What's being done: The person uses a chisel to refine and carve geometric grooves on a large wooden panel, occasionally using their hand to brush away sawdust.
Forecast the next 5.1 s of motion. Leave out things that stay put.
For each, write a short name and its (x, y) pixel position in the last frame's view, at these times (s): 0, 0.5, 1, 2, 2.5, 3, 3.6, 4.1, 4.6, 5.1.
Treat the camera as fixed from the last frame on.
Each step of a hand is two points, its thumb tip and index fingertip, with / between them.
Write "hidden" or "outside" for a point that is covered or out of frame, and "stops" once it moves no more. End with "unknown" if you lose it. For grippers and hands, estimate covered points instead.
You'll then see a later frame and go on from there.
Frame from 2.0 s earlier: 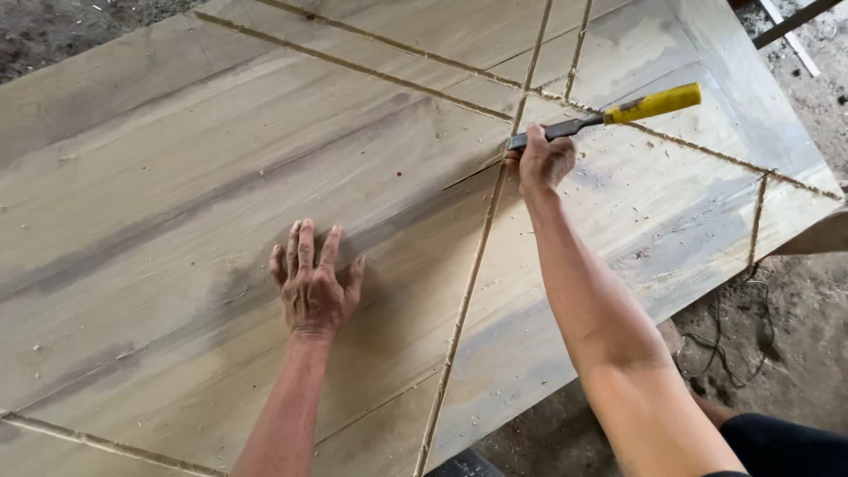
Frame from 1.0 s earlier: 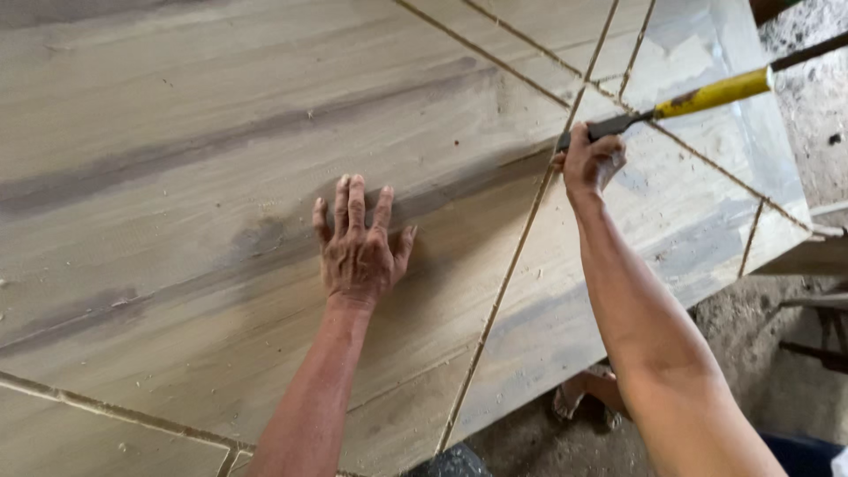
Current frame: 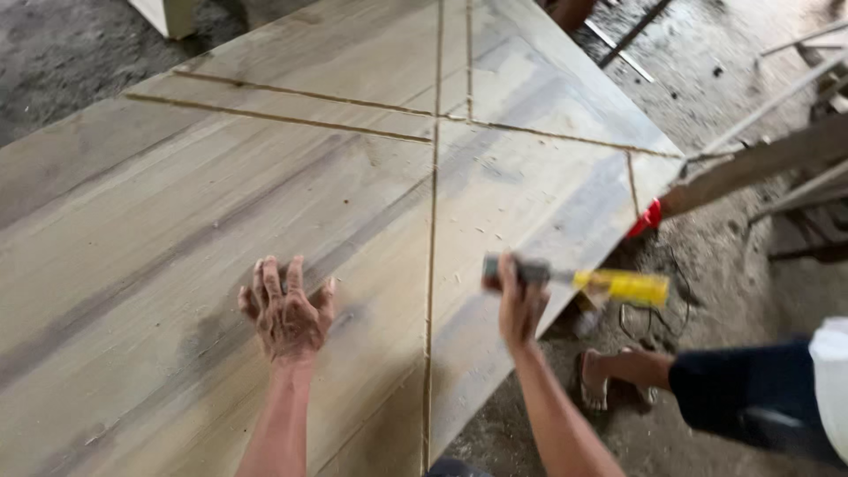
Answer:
yellow-handled chisel: (578, 280) outside (675, 426) (726, 382) (752, 275) (752, 108) (667, 112) (666, 110) (657, 106) (657, 112)
left hand: (330, 281)/(292, 257) (345, 316)/(307, 278) outside outside unknown
right hand: (511, 264)/(505, 262) (578, 459)/(575, 445) (605, 414)/(601, 403) (655, 358)/(652, 350) (687, 256)/(682, 249) (693, 122)/(682, 124) (628, 137)/(621, 141) (625, 133)/(623, 141) (622, 136)/(621, 141) (622, 143)/(623, 145)

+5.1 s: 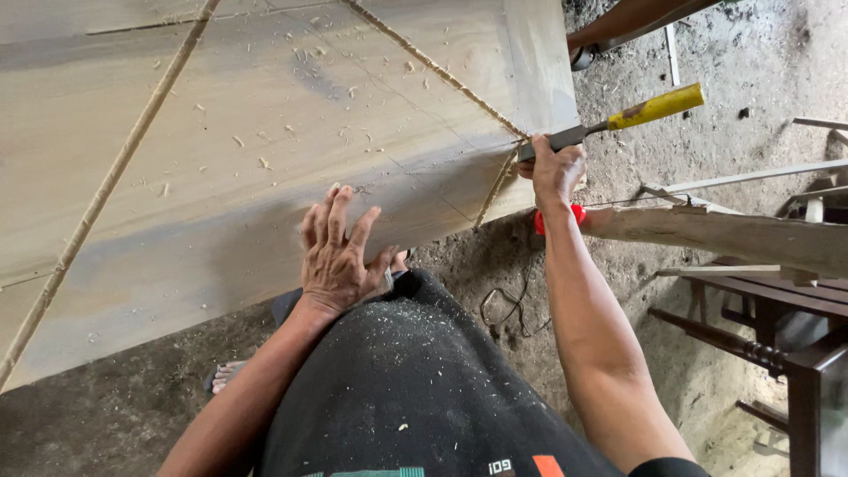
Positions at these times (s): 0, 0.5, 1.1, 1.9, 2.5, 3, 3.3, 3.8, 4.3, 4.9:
yellow-handled chisel: (611, 123) (599, 135) (627, 122) (612, 93) (601, 128) (593, 146) (585, 160) (580, 171) (572, 208) (691, 264)
left hand: (391, 248)/(373, 209) (391, 248)/(376, 208) (395, 250)/(378, 212) (403, 252)/(383, 216) (402, 254)/(387, 217) (401, 254)/(386, 220) (399, 256)/(386, 221) (400, 253)/(386, 220) (401, 253)/(386, 219) (444, 253)/(430, 220)
right hand: (540, 136)/(543, 142) (528, 152)/(526, 167) (557, 132)/(558, 138) (548, 133)/(546, 135) (535, 158)/(538, 163) (528, 176)/(527, 187) (520, 184)/(519, 195) (513, 190)/(512, 199) (504, 212)/(511, 215) (614, 241)/(610, 241)

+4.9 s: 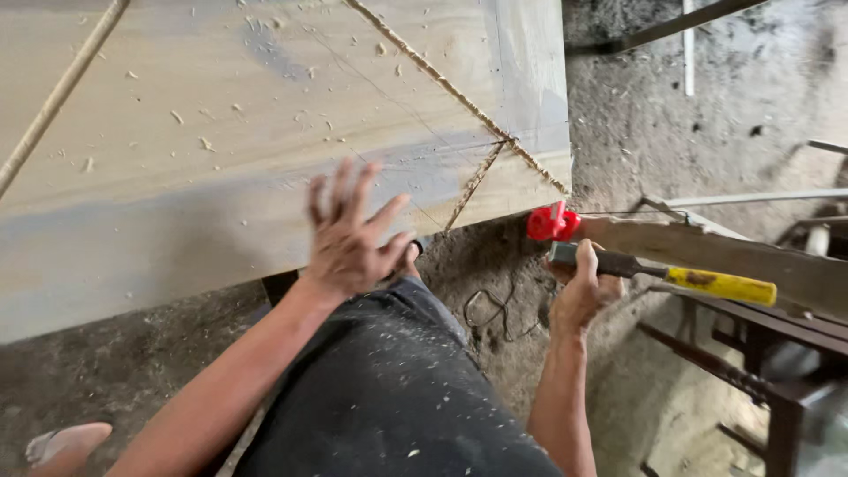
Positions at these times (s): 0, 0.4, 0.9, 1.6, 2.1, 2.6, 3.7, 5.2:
yellow-handled chisel: (664, 274) (595, 277) (602, 307) (598, 336) (644, 278) (490, 119) (445, 117) (569, 183)
left hand: (411, 237)/(400, 200) (450, 232)/(445, 182) (369, 298)/(353, 261) (450, 273)/(444, 213) (400, 284)/(400, 267) (435, 314)/(406, 255) (437, 301)/(413, 245) (445, 257)/(415, 213)
right hand: (589, 245)/(585, 245) (509, 287)/(507, 282) (504, 298)/(505, 292) (506, 302)/(505, 290) (542, 274)/(548, 252) (436, 189)/(436, 180) (423, 184)/(428, 175) (480, 224)/(480, 210)

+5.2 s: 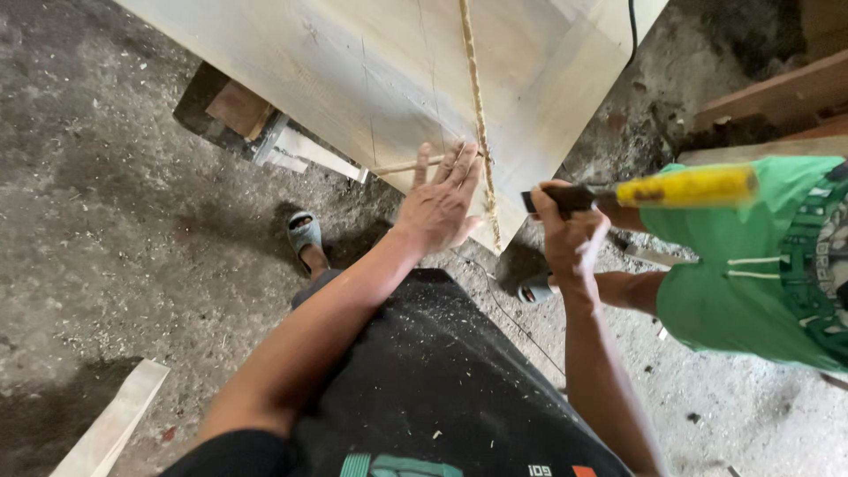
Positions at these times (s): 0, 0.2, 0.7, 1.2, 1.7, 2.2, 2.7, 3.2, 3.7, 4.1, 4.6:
yellow-handled chisel: (631, 193) (642, 190) (590, 121) (599, 134) (607, 167) (608, 200) (571, 283) (599, 292) (596, 269) (593, 240) (625, 229)
left hand: (483, 214)/(483, 162) (497, 284)/(491, 249) (471, 290)/(469, 277) (467, 296)/(463, 274) (463, 292)/(459, 279) (461, 286)/(453, 275) (468, 229)/(462, 196) (472, 281)/(465, 272) (410, 262)/(408, 249) (423, 274)/(419, 259) (419, 275)/(412, 262)
right hand: (539, 194)/(541, 186) (553, 175)/(555, 167) (514, 149)/(520, 145) (526, 164)/(530, 162) (531, 188)/(535, 187) (535, 216)/(539, 216) (516, 298)/(519, 293) (535, 257)/(542, 244) (530, 240)/(537, 230) (530, 223)/(533, 216) (550, 202)/(552, 191)

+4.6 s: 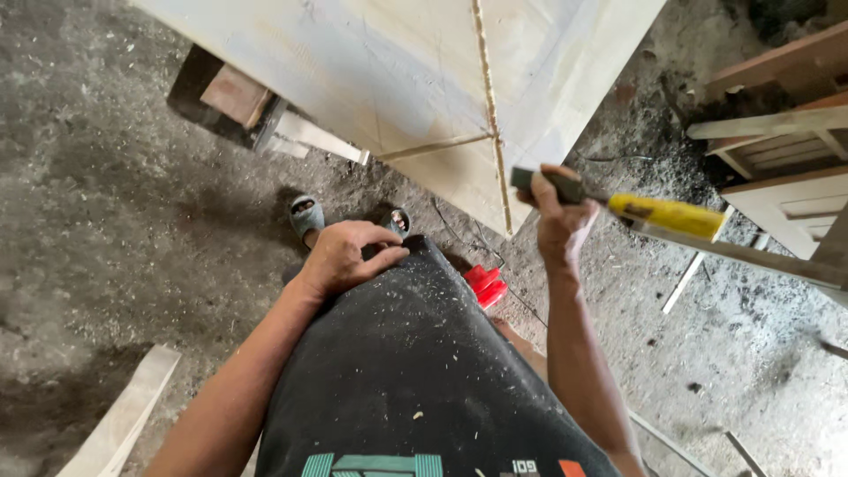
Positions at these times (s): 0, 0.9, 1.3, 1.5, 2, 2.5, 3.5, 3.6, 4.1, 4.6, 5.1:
yellow-handled chisel: (617, 204) (590, 184) (563, 181) (594, 196) (588, 187) (624, 170) (581, 133) (565, 122) (606, 160) (578, 149) (589, 161)
left hand: (402, 253)/(396, 240) (400, 237)/(394, 224) (393, 247)/(390, 243) (414, 215)/(414, 207) (426, 197)/(377, 124) (431, 199)/(378, 120) (422, 198)/(368, 102) (423, 200)/(367, 102) (423, 203)/(370, 102) (423, 204)/(371, 107) (429, 198)/(374, 94)
right hand: (539, 177)/(542, 167) (527, 182)/(528, 177) (518, 214)/(534, 217) (517, 195)/(517, 189) (523, 202)/(530, 191) (541, 173)/(546, 165) (511, 158)/(514, 154) (508, 154)/(512, 150) (526, 165)/(529, 158) (512, 172)/(518, 167) (523, 181)/(525, 177)

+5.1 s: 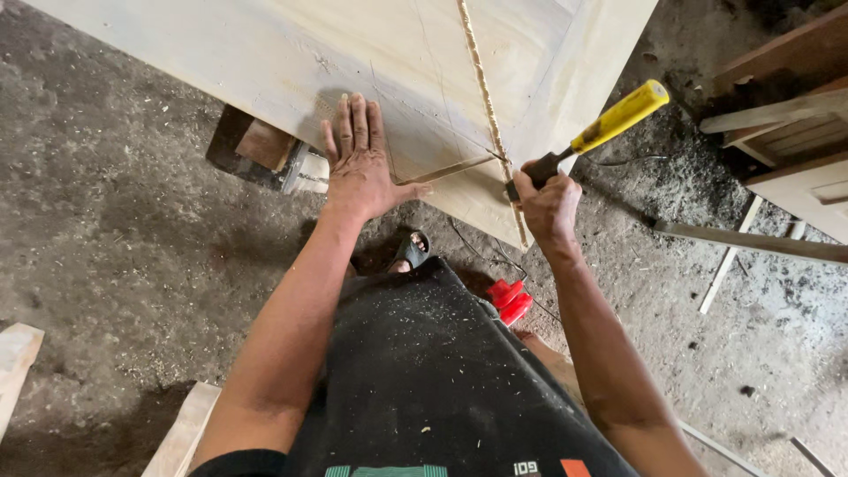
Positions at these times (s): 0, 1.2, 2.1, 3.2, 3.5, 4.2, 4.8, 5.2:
yellow-handled chisel: (584, 142) (583, 159) (757, 251) outside outside outside outside outside
left hand: (430, 195)/(368, 102) (432, 199)/(369, 105) (590, 225)/(557, 142) (312, 0)/outside outside (320, 2)/outside outside outside
right hand: (521, 170)/(523, 166) (522, 189)/(524, 186) (662, 218)/(665, 211) outside outside outside stops

